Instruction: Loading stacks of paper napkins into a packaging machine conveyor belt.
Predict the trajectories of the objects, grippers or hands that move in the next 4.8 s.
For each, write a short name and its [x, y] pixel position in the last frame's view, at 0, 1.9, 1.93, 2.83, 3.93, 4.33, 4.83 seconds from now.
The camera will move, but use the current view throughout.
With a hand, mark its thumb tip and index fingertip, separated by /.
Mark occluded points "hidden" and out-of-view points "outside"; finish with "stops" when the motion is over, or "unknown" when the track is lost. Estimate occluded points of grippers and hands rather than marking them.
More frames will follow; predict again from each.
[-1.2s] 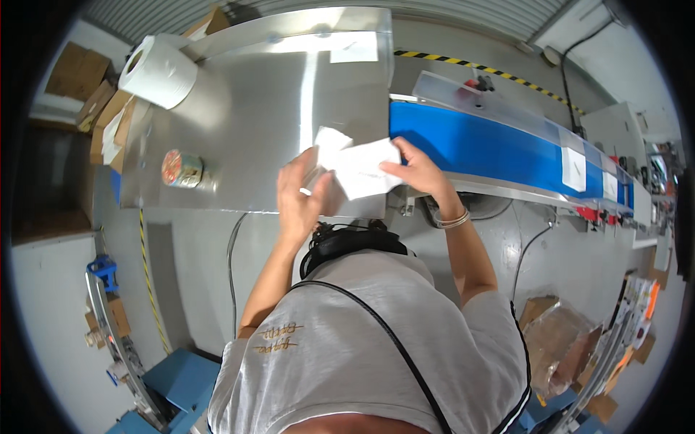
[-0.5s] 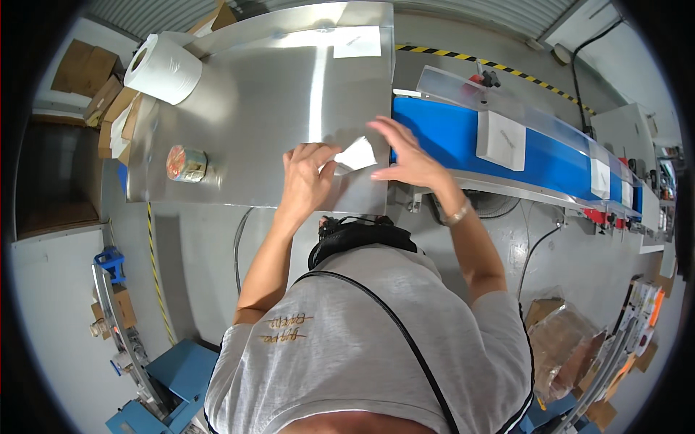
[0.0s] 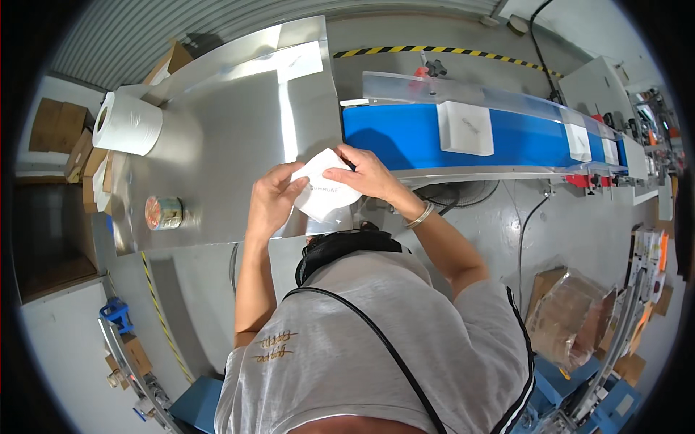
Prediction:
left hand: [303, 179]/[301, 167] [393, 295]/[402, 285] [398, 316]/[409, 307] [392, 413]/[408, 416] outside outside outside
right hand: [325, 178]/[327, 158] [349, 333]/[350, 331] [348, 336]/[349, 335] [307, 375]/[304, 374] outside outside outside

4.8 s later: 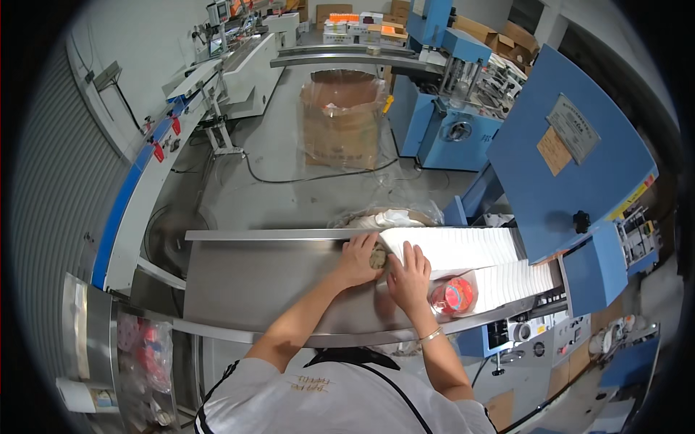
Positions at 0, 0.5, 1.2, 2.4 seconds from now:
gold-topped tin can: [376, 258] [372, 307] stops
long row of white napkins: [451, 247] [453, 245] [439, 248] [437, 250]
left hand: [380, 273]/[372, 232] [384, 239]/[387, 247] [394, 241]/[379, 234] [397, 244]/[382, 237]
right hand: [392, 274]/[392, 255] [390, 270]/[396, 250] [501, 231]/[503, 230] [498, 233]/[498, 232]

